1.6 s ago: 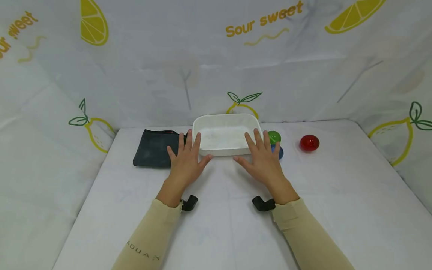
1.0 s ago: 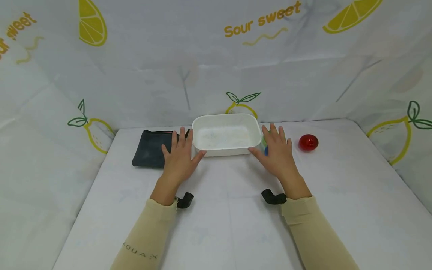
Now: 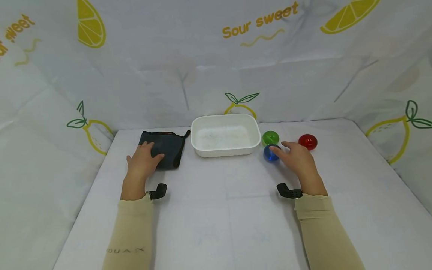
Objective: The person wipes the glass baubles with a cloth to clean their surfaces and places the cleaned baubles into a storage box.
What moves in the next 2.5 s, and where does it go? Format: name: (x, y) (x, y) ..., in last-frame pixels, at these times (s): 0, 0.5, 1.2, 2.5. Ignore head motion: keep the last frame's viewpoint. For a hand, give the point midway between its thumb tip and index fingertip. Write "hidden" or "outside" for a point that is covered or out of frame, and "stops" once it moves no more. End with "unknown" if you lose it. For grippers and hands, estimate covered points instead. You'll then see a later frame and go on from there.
dark gray cloth: (161, 149) (161, 149) (165, 151) (170, 153)
left hand: (162, 149) (161, 155) (166, 162) (162, 132)
right hand: (282, 146) (280, 149) (280, 153) (270, 143)

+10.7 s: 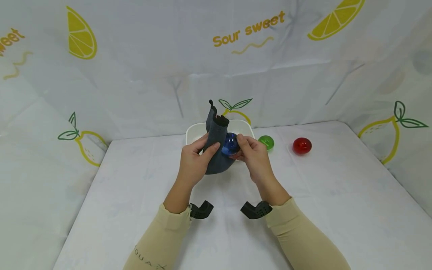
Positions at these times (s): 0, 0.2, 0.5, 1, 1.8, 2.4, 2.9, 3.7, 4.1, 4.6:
right hand: (241, 138) (240, 139) (236, 142) (231, 146) (240, 137) (237, 142) (237, 140) (232, 143) (237, 139) (237, 139)

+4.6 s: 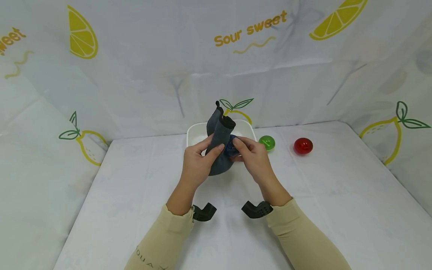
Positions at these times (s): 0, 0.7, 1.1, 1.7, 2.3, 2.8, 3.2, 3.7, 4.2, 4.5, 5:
blue glass bauble: (232, 146) (230, 145) (228, 147) (235, 142) (229, 149) (239, 138) (230, 142) (227, 148) (238, 140) (234, 140) (226, 146)
right hand: (238, 139) (236, 141) (232, 147) (238, 140) (231, 149) (243, 135) (235, 141) (229, 148) (243, 137) (241, 138) (234, 144)

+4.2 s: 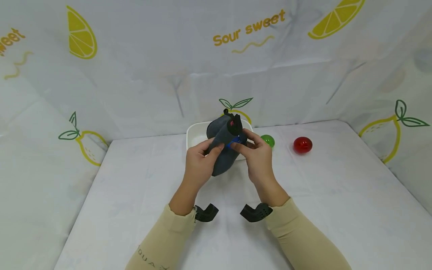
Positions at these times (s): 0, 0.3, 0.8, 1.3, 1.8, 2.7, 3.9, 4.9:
blue glass bauble: (237, 140) (233, 139) (226, 145) (228, 145) (234, 142) (229, 141) (226, 146) (230, 144)
left hand: (228, 142) (224, 139) (219, 138) (222, 138) (225, 140) (220, 139) (220, 139) (224, 140)
right hand: (242, 136) (240, 137) (233, 144) (232, 144) (238, 140) (236, 139) (231, 146) (235, 141)

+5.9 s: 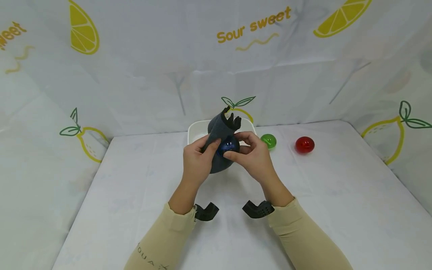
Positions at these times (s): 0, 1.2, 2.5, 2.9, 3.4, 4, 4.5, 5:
blue glass bauble: (229, 146) (234, 142) (229, 145) (235, 140) (236, 138) (228, 145) (240, 140) (242, 138)
left hand: (224, 137) (225, 136) (220, 136) (226, 139) (226, 138) (220, 135) (230, 139) (233, 143)
right hand: (234, 146) (237, 141) (233, 146) (239, 138) (241, 138) (233, 145) (243, 137) (245, 133)

